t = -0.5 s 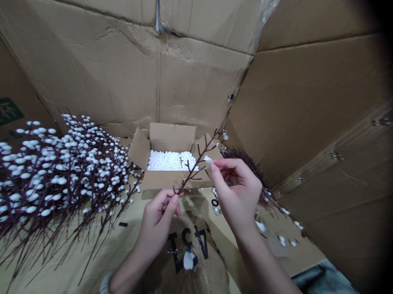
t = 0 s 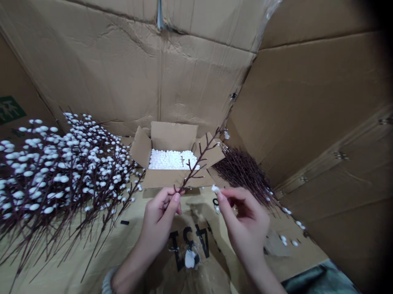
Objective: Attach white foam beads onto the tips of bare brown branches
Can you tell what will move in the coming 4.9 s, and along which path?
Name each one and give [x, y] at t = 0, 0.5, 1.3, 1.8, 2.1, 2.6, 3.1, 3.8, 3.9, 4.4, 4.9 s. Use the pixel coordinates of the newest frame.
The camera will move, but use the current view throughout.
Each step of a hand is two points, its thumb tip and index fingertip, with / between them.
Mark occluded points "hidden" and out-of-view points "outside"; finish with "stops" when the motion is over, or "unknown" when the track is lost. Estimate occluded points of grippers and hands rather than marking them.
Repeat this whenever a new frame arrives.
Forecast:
brown branch: [193, 169] [193, 172] [190, 173] [181, 168] [175, 168] [173, 168] [178, 177] [183, 180] [183, 181] [187, 182] [186, 182]
small white scrap: [216, 189] [189, 235] stops
white foam bead: hidden hidden hidden hidden hidden [199, 157] [180, 189] [181, 193] [181, 193] [184, 195] [184, 195]
left hand: [179, 194]/[184, 197] [180, 194]/[183, 193] [180, 194]/[182, 191] [175, 190]/[175, 186] [172, 188]/[170, 188] [171, 188]/[170, 189] [174, 192]/[176, 193] [175, 194]/[179, 193] [175, 195]/[179, 195] [176, 197]/[179, 194] [178, 198]/[181, 196]
right hand: [219, 195]/[218, 196] [195, 233]/[191, 238] [191, 155]/[187, 155] [176, 165]/[176, 163] [176, 160]/[176, 161] [196, 156]/[189, 157] [179, 188]/[170, 189] [179, 192]/[172, 198] [179, 193]/[174, 203] [180, 193]/[174, 200] [183, 194]/[174, 203]

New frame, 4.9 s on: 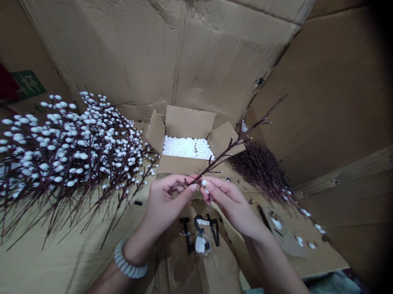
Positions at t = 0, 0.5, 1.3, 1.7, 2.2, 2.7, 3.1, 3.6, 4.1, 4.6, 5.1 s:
brown branch: [206, 170] [206, 170] [197, 162] [204, 166] [205, 172] [204, 175] [204, 176] [203, 176] [203, 174] [172, 157] [180, 155]
white foam bead: [204, 183] [203, 185] [195, 178] [196, 178] hidden hidden hidden hidden hidden hidden [181, 187]
white foam bead: hidden hidden hidden hidden [207, 180] [206, 182] [205, 181] [202, 181] [203, 181] [167, 165] [170, 176]
left hand: [196, 186]/[199, 184] [196, 184]/[201, 183] [192, 178]/[195, 172] [193, 179]/[197, 174] [193, 182]/[197, 172] [195, 182]/[198, 173] [195, 184]/[200, 174] [194, 183]/[199, 175] [195, 181]/[199, 174] [180, 170]/[184, 170] [182, 170]/[186, 179]
right hand: [204, 182]/[192, 190] [203, 182]/[191, 192] [200, 182]/[194, 185] [215, 181]/[215, 181] [209, 181]/[210, 178] [207, 182]/[211, 182] [205, 181]/[208, 181] [203, 182]/[206, 181] [205, 185]/[207, 178] [221, 152]/[221, 145] [192, 156]/[188, 152]

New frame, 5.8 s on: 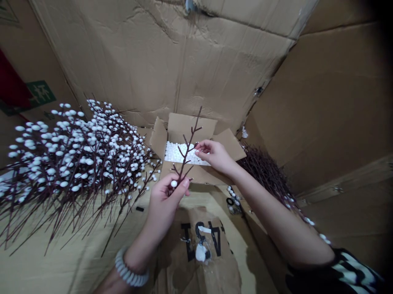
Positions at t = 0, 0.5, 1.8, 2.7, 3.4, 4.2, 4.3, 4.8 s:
brown branch: [184, 163] [186, 165] [196, 170] [193, 168] [191, 168] [190, 165] [192, 166] [194, 169]
white foam bead: [174, 184] [175, 187] [180, 192] [180, 189] [180, 188] [177, 185] [176, 184] [173, 185]
white foam bead: hidden [197, 174] [195, 181] [196, 181] [194, 182] [195, 184] [194, 187] [190, 193]
right hand: [195, 152]/[193, 150] [197, 177]/[197, 173] [194, 184]/[196, 180] [195, 184]/[196, 179] [192, 185]/[195, 181] [193, 188]/[197, 185] [196, 183]/[197, 182] [194, 162]/[189, 154]

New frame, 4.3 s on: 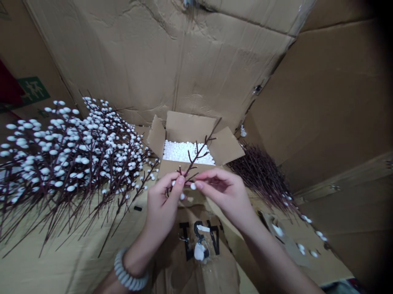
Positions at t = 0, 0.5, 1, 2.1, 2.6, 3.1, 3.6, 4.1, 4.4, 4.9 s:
brown branch: [191, 165] [193, 168] [201, 179] [202, 183] [204, 187] [205, 190] [205, 196] stops
white foam bead: [174, 183] [172, 184] [178, 190] [177, 192] [179, 194] [178, 196] [180, 198] stops
white foam bead: [193, 186] [188, 192] [194, 201] [192, 207] [191, 210] [191, 213] [191, 216] [191, 216] [191, 217] [194, 215]
left hand: [183, 177]/[188, 178] [180, 177]/[186, 182] [190, 182]/[193, 195] [189, 185]/[192, 198] [191, 186]/[194, 202] [192, 188]/[195, 203] [193, 191]/[194, 207] [193, 192]/[195, 209] [194, 192]/[195, 209] [197, 190]/[198, 207]
right hand: [194, 182]/[196, 181] [193, 160]/[188, 153] [190, 159]/[187, 160] [204, 141]/[197, 142] [195, 171]/[195, 171] [194, 175]/[199, 175] [194, 180]/[199, 177] [191, 175]/[196, 180] [191, 174]/[194, 181] [193, 176]/[194, 183]

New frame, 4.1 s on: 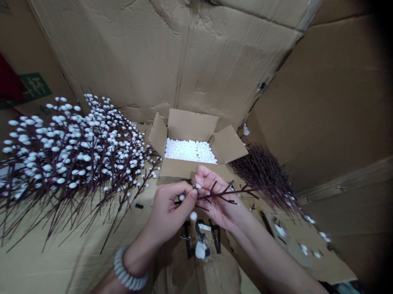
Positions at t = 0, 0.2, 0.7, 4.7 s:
brown branch: [208, 196] [208, 196] [210, 195] [220, 206]
white foam bead: [182, 198] [182, 198] [184, 196] [190, 202]
white foam bead: [193, 216] [193, 216] [196, 214] [198, 222]
white foam bead: [198, 185] [198, 186] [201, 186] [212, 201]
left hand: [196, 191]/[197, 208] [196, 191]/[197, 209] [200, 189]/[200, 206] [205, 198]/[200, 216]

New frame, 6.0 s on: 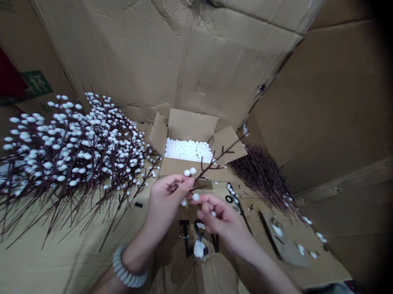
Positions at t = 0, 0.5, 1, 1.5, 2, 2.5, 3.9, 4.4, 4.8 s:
brown branch: [199, 176] [188, 168] [189, 174] [185, 179] [190, 181] [202, 185] [200, 188] stops
white foam bead: [184, 203] [178, 202] [192, 210] [199, 216] [188, 229] [191, 232] stops
white foam bead: [185, 192] [184, 196] [183, 200] [184, 206] [179, 213] hidden hidden hidden hidden
white foam bead: [196, 197] [186, 189] [199, 192] [200, 195] [197, 209] [203, 216] stops
white foam bead: [193, 171] [184, 166] [182, 176] [180, 182] [179, 188] [187, 192] [188, 196] stops
white foam bead: [187, 172] [179, 169] [177, 181] [177, 183] [174, 193] [183, 198] [185, 203] stops
white foam bead: [213, 214] [189, 219] [199, 234] [214, 220] [227, 208] [216, 186] [206, 190] stops
left hand: [193, 180]/[194, 186] [185, 173]/[173, 174] [190, 178]/[189, 180] [189, 179]/[185, 187] [191, 187]/[186, 194] [200, 194]/[196, 201] stops
right hand: [194, 210]/[191, 205] [168, 221]/[174, 221] [179, 232]/[187, 243] [206, 219]/[205, 213] [222, 198]/[221, 192] [213, 185]/[215, 183] [205, 193]/[208, 192] [203, 194]/[208, 193] [203, 196]/[207, 194]

